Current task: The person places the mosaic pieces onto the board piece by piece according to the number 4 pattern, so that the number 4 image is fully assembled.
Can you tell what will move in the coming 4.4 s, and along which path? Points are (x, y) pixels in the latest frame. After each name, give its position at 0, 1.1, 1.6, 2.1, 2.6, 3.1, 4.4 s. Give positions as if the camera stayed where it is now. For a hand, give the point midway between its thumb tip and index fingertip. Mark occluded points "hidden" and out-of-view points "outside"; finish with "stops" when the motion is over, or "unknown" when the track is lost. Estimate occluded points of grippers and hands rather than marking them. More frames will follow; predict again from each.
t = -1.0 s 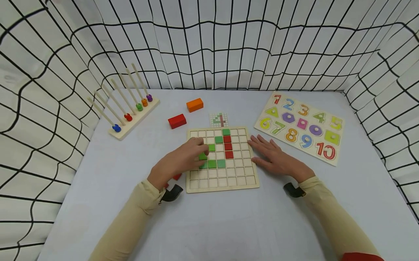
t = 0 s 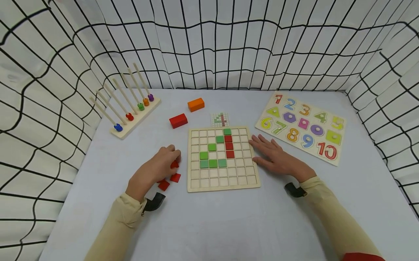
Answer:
red square mosaic tile: (175, 164) (186, 158) (199, 158) (212, 159) (227, 163) (233, 165) (231, 162)
left hand: (171, 166) (183, 162) (194, 162) (206, 159) (220, 164) (226, 165) (218, 164)

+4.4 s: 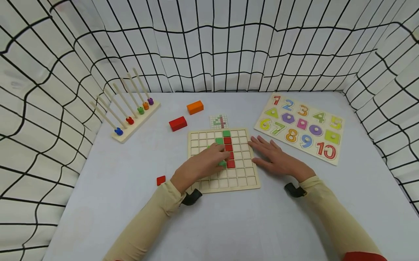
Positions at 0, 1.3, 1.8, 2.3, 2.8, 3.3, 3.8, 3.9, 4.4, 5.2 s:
red square mosaic tile: hidden hidden (175, 180) (174, 177) (175, 175) (178, 173) (189, 169) (191, 168) (207, 166) (232, 175)
left hand: (218, 165) (181, 173) (172, 182) (171, 179) (171, 179) (173, 176) (185, 172) (187, 171) (201, 168) (224, 176)

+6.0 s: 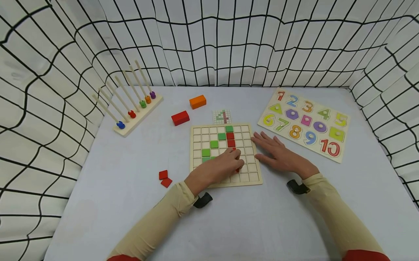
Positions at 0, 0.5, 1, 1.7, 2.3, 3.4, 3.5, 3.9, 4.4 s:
red square mosaic tile: (163, 175) (163, 175) (163, 175) hidden hidden (166, 171) (166, 170) (172, 168) (183, 167)
left hand: (229, 171) (229, 170) (220, 166) (196, 166) (171, 169) (162, 176) (163, 175) (168, 174) (178, 172)

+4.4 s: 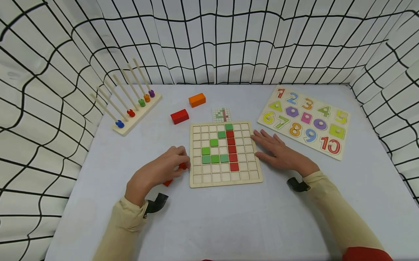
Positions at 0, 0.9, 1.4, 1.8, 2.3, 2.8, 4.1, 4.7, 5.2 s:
red square mosaic tile: (183, 166) (213, 171) (234, 176) (238, 178) (238, 179) (238, 178) (236, 176) stops
red square mosaic tile: (168, 182) (168, 182) (168, 182) (168, 182) (168, 182) (168, 182) (168, 182) (168, 182) (172, 173)
left hand: (178, 171) (208, 174) (226, 176) (231, 177) (231, 177) (230, 178) (169, 174) (167, 182) (169, 176)

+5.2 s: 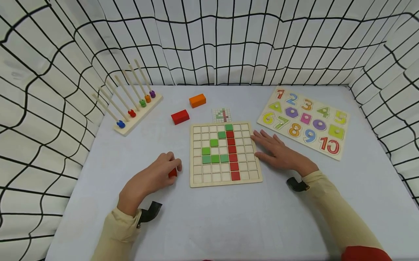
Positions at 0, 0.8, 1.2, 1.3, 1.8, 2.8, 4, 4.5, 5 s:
red square mosaic tile: (173, 173) (202, 162) (215, 160) (219, 159) (234, 160) hidden (242, 158) stops
left hand: (170, 175) (197, 167) (205, 162) (207, 161) (223, 160) (240, 159) (236, 158) (219, 146) (197, 136)

